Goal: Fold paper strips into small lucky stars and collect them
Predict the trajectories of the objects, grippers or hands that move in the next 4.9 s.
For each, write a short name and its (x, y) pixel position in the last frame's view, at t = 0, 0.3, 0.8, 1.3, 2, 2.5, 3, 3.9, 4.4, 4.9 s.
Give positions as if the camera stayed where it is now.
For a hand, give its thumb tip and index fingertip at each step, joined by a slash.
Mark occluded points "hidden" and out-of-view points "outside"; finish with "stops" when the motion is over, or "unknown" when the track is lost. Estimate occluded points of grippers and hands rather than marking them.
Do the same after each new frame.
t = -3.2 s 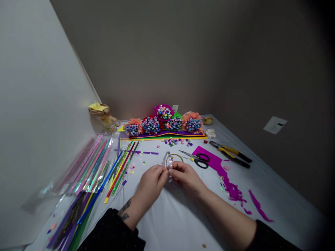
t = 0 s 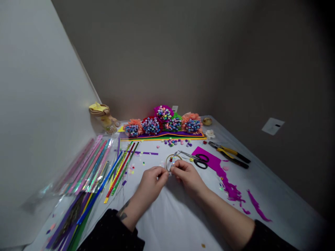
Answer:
right hand: (170, 168)/(175, 172) (170, 167)/(173, 171) (168, 173)/(172, 175) stops

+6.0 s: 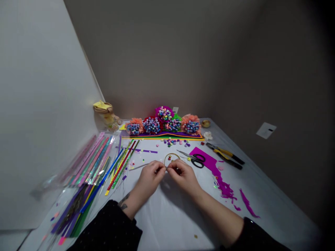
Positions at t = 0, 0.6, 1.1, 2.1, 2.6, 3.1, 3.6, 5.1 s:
silver holographic paper strip: (149, 165) (158, 162) (149, 177) (143, 177) (147, 174) (148, 185) (165, 170) (166, 175)
left hand: (164, 169)/(165, 171) (168, 176)/(172, 163) (165, 168)/(165, 173) (164, 167)/(164, 171) (169, 175)/(170, 172) (167, 168)/(166, 173) (163, 168)/(163, 173) (165, 172)/(165, 178)
right hand: (170, 168)/(169, 172) (173, 164)/(174, 167) (169, 168)/(171, 171) (169, 170)/(168, 168) (171, 168)/(173, 171) (170, 172)/(171, 174) (167, 169)/(170, 174) (167, 173)/(170, 178)

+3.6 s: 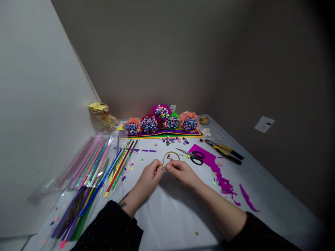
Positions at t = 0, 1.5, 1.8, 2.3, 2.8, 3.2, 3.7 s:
silver holographic paper strip: (163, 169) (165, 174) (165, 171) (164, 169) (164, 168) (165, 166) (159, 161)

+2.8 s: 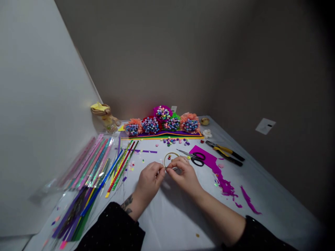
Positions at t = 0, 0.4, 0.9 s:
silver holographic paper strip: (165, 169) (166, 167) (160, 162)

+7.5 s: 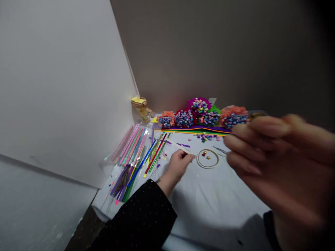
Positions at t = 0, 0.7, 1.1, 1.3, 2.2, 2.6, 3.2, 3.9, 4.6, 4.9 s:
silver holographic paper strip: (183, 149) (183, 148) (189, 155) (181, 160) (201, 162) (203, 160) stops
left hand: (194, 156)/(191, 159) (200, 159)/(199, 163) (202, 160)/(200, 162) (204, 160)/(200, 164) (199, 159)/(199, 160) (200, 160)/(203, 161) (201, 161)/(201, 164) (197, 159)/(197, 163) (200, 160)/(200, 164) (201, 160)/(200, 164)
right hand: (268, 126)/(266, 155) (205, 158)/(205, 163) (206, 159)/(206, 164) (206, 161)/(207, 165) (203, 160)/(206, 164) (204, 161)/(207, 166) (205, 160)/(207, 165) (205, 161)/(202, 162) (208, 158)/(210, 161) (206, 160)/(206, 163)

